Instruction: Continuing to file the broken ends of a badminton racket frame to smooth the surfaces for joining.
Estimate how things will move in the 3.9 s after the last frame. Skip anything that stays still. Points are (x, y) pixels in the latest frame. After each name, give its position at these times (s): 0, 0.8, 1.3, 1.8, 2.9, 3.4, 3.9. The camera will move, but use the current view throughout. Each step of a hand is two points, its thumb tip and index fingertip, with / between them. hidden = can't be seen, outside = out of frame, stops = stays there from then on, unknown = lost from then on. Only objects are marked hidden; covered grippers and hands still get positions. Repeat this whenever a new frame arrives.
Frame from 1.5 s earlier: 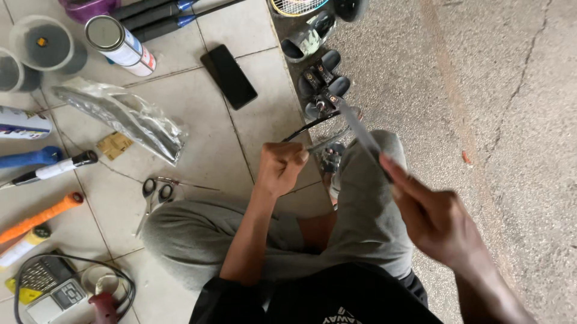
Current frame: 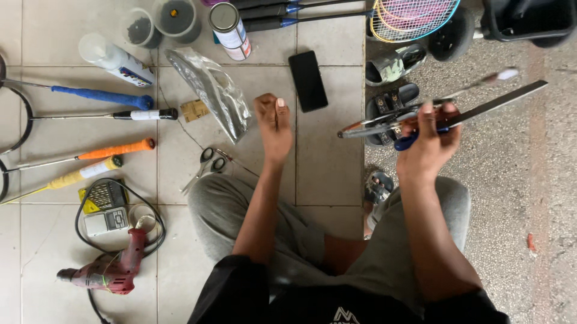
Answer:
metal file with blue handle: (473, 113) (463, 91) (445, 83) (470, 90) (480, 104) (497, 74) (493, 93)
unstrung black and orange badminton racket: (433, 104) (453, 76) (427, 61) (457, 62) (488, 75) (504, 48) (505, 72)
black smartphone: (307, 81) (299, 23) hidden hidden outside stops
bunch of colorful strung badminton rackets: (347, 11) (347, 11) (347, 11) (347, 11) (358, 6) (361, 14) (398, 16)
left hand: (278, 102)/(285, 110) (321, 41)/(283, 28) unknown
right hand: (430, 102)/(443, 107) (411, 92)/(428, 94) (392, 93)/(405, 95) (416, 98)/(430, 98) (430, 124)/(470, 115) (438, 95)/(475, 87) (444, 103)/(479, 99)

